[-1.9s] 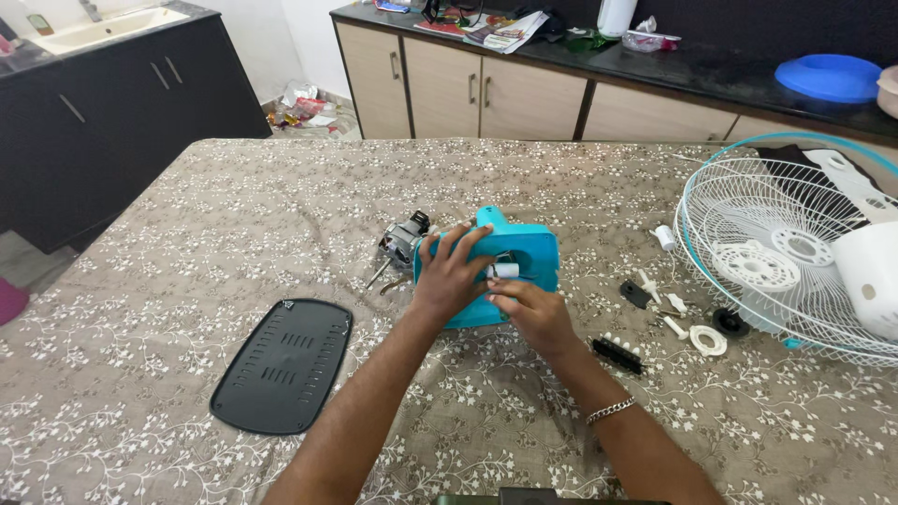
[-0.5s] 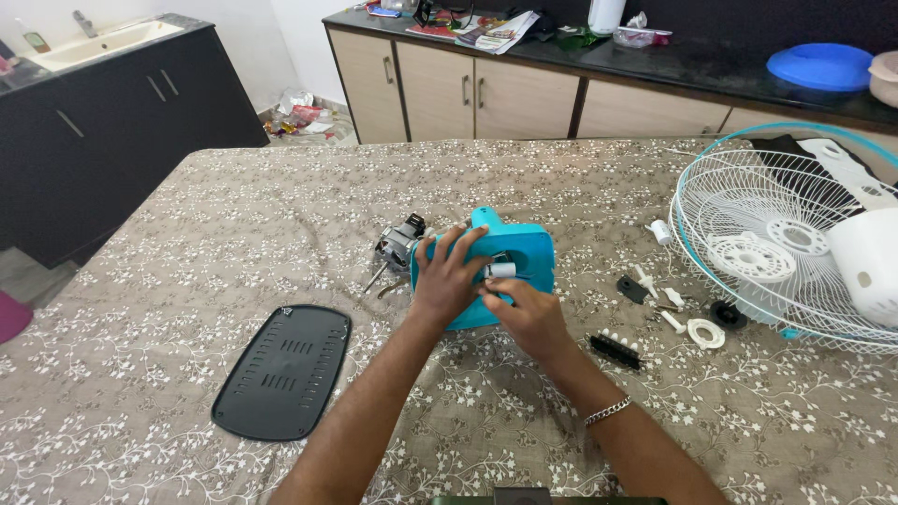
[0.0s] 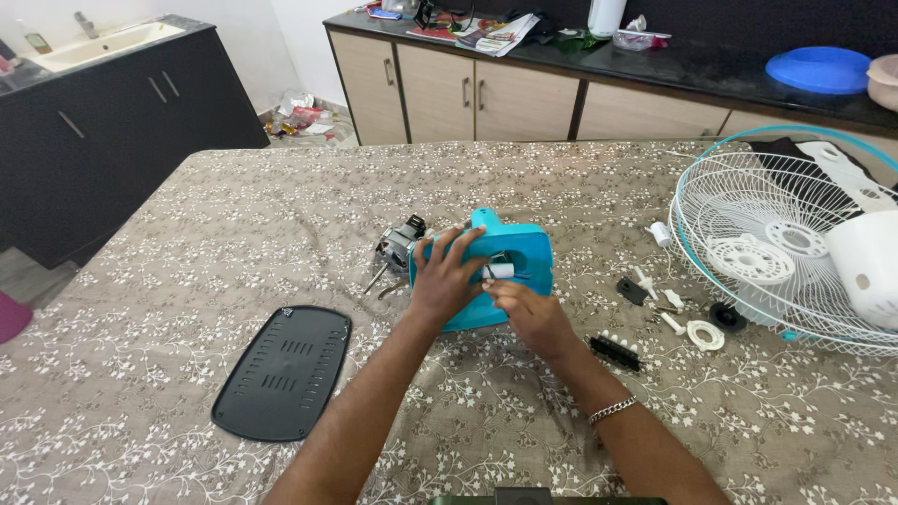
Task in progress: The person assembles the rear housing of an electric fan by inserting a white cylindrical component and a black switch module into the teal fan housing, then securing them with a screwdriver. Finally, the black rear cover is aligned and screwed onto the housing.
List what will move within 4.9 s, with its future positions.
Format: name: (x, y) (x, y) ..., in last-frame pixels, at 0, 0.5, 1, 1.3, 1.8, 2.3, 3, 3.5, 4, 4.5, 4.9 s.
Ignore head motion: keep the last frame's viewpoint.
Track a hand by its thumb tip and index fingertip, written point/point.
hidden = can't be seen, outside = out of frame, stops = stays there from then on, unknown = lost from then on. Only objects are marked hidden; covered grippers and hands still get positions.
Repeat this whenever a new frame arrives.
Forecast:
teal fan housing: (484, 275) (483, 274) (487, 277) (488, 282) (508, 286) (495, 285) (491, 282) (494, 279) (502, 279) stops
black switch module with white buttons: (613, 352) (613, 352) (613, 352) (613, 352) (613, 352) (613, 352) (612, 335) (572, 303) (520, 324) (503, 309) (508, 305)
green-handled screwdriver: hidden hidden (589, 251) (573, 259) (600, 256) (605, 303) (612, 315) stops
left hand: (486, 281)/(483, 262) (486, 280)/(485, 262) (411, 277)/(396, 265) (415, 301)/(420, 291) (447, 312)/(440, 292) (428, 286)/(434, 273) (414, 269)/(421, 265) (417, 263)/(426, 262) (500, 311)/(490, 288) (478, 305)/(482, 301) (478, 306)/(485, 298)
right hand: (503, 300)/(500, 298) (490, 292)/(499, 284) (568, 247)/(578, 250) (558, 256)/(567, 262) (599, 257)/(593, 257) (597, 309)/(601, 291) (600, 343)/(605, 320) (587, 290)/(560, 288) (512, 334)/(519, 313) (536, 312)/(532, 302) (542, 310)/(536, 301)

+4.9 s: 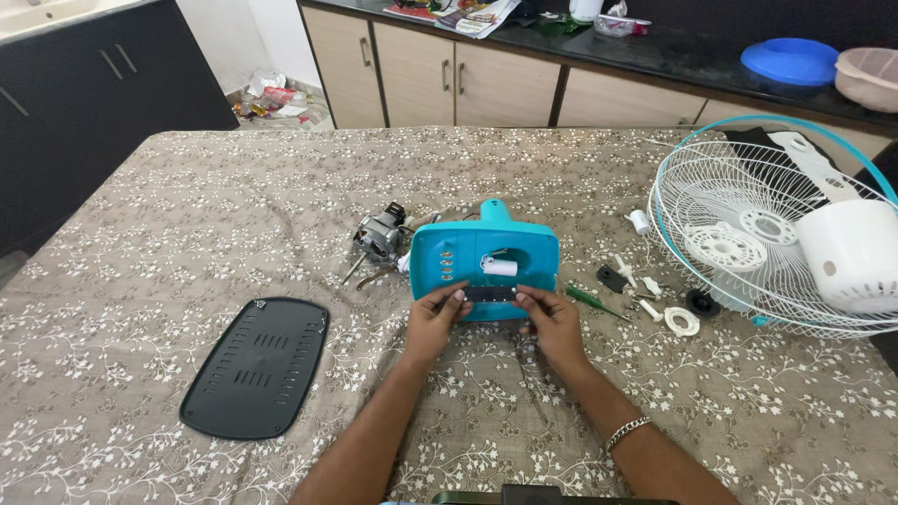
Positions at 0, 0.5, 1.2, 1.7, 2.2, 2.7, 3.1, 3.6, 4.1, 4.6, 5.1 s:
black switch module with white buttons: (490, 293) (485, 295) (487, 312) (490, 305) (460, 281) (453, 277) (448, 276) stops
left hand: (460, 294)/(467, 286) (466, 301)/(461, 279) (461, 293)/(455, 286) (444, 279)/(426, 262) (435, 280)/(432, 273) (441, 290)/(432, 267) (447, 301)/(433, 265) (398, 277)/(403, 261) (312, 323)/(306, 313) (320, 327)/(316, 318) (323, 324)/(319, 321)
right hand: (523, 297)/(517, 289) (517, 303)/(519, 284) (490, 327)/(497, 303) (490, 322)/(498, 290) (458, 299)/(463, 266) (448, 290)/(459, 258) (443, 289)/(463, 260) (455, 306)/(468, 293) (458, 316)/(468, 313) (456, 320)/(466, 316) (457, 325)/(465, 324)

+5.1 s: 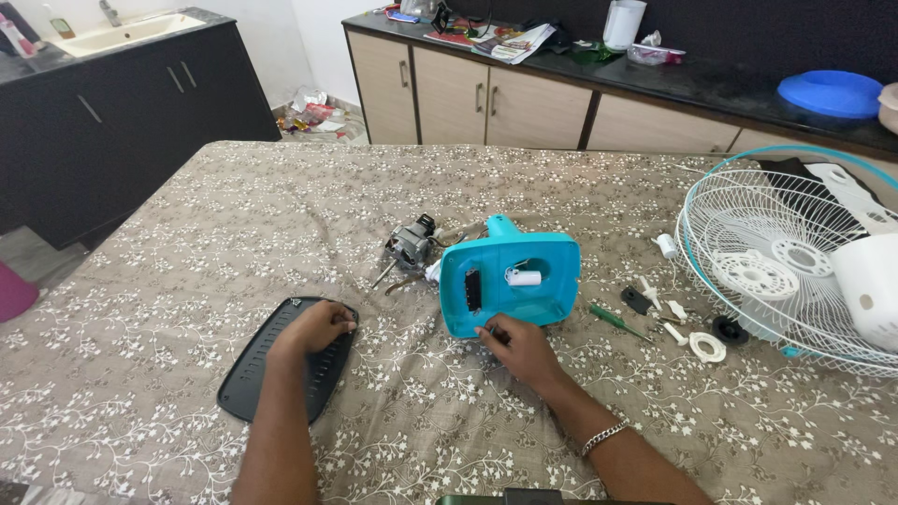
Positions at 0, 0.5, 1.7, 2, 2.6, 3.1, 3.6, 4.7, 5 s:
left hand: (353, 326)/(349, 322) (456, 341)/(464, 316) (344, 340)/(346, 329) (362, 326)/(364, 318) (488, 335)/(486, 320) (466, 298)/(455, 280) (476, 290)/(460, 270) (467, 294)/(464, 280) (468, 296)/(463, 279)
right hand: (481, 335)/(488, 335) (478, 329)/(459, 338) (509, 340)/(520, 334) (506, 339)/(517, 332) (495, 327)/(481, 322) (509, 315)/(498, 325) (497, 298)/(495, 317) (477, 309)/(491, 308) (482, 308)/(499, 315)

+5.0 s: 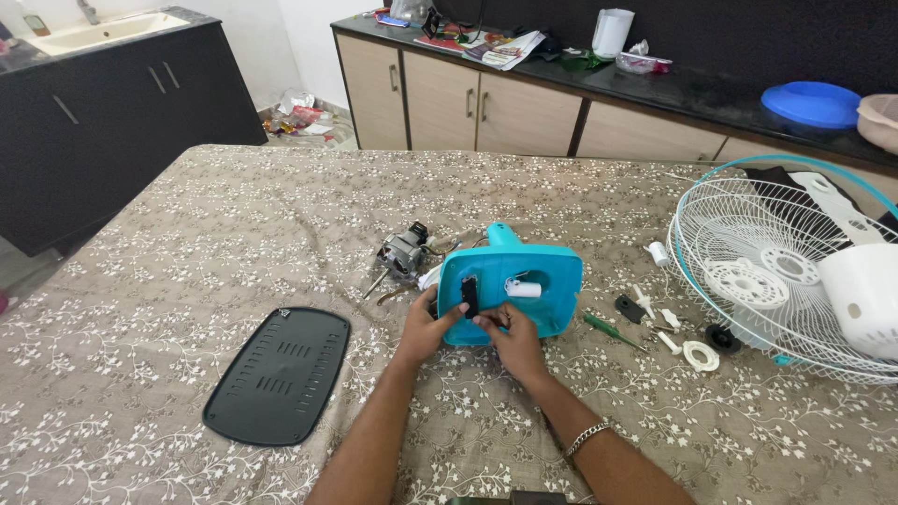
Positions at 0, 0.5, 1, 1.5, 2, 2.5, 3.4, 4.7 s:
left hand: (464, 308)/(458, 290) (467, 307)/(461, 291) (468, 307)/(460, 291) (463, 290)/(440, 264) (468, 292)/(460, 279) (468, 292)/(457, 279) (468, 290)/(458, 278) (469, 298)/(461, 276)
right hand: (479, 320)/(496, 326) (480, 320)/(495, 329) (479, 323)/(487, 328) (475, 323)/(480, 322) (475, 323)/(476, 321) (476, 324)/(476, 319) (475, 326)/(474, 323) (484, 292)/(478, 284)

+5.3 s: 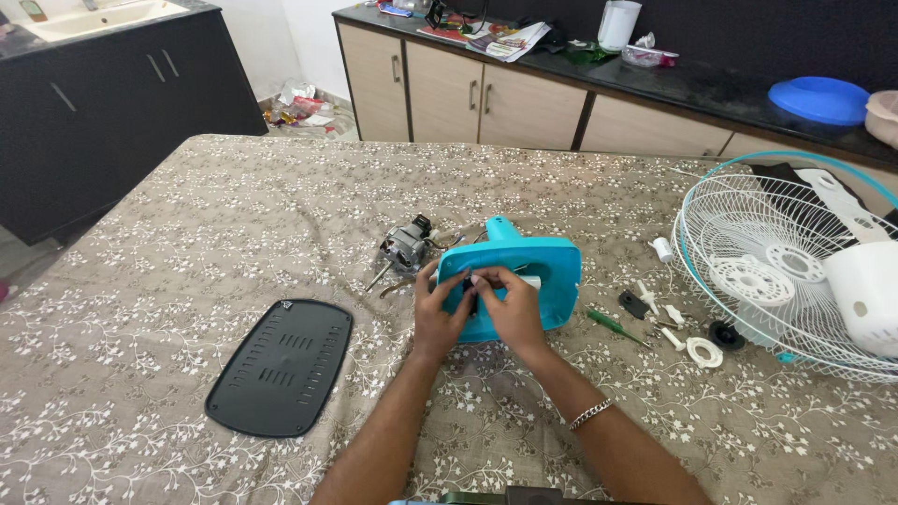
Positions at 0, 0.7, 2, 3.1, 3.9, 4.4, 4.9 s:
green-handled screwdriver: (616, 327) (616, 327) (616, 327) (616, 327) (610, 325) (533, 285) (482, 295)
right hand: (476, 278)/(473, 272) (473, 278)/(473, 273) (472, 285)/(479, 277) (472, 286)/(490, 284) (613, 333)/(615, 323) (529, 290)/(537, 274) (476, 301)/(478, 284)

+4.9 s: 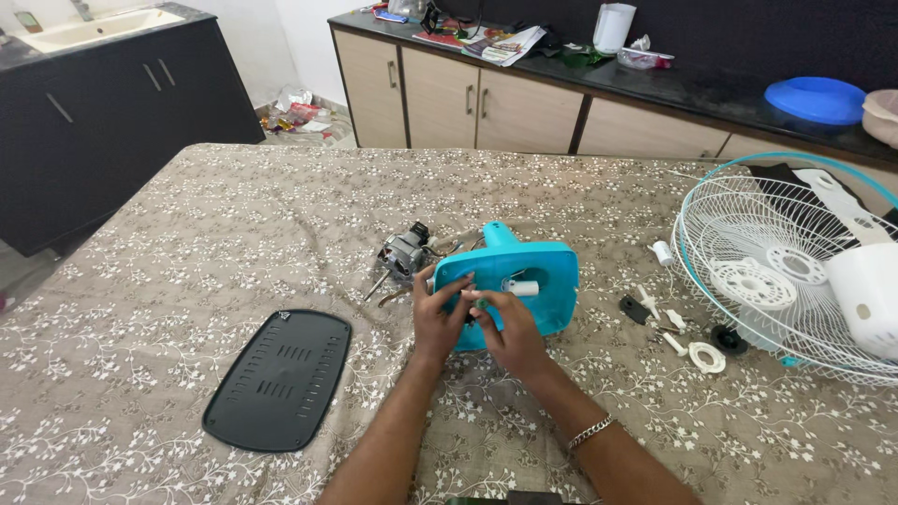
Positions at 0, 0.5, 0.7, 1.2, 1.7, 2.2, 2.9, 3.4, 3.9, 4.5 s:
right hand: (474, 310)/(475, 294) (480, 312)/(489, 304) (479, 315)/(488, 306) (473, 314)/(492, 307) (464, 324)/(477, 310) (469, 340)/(451, 332) (467, 339)/(453, 330) (468, 334)/(458, 325) (465, 329)/(455, 318) (468, 335)/(454, 326)

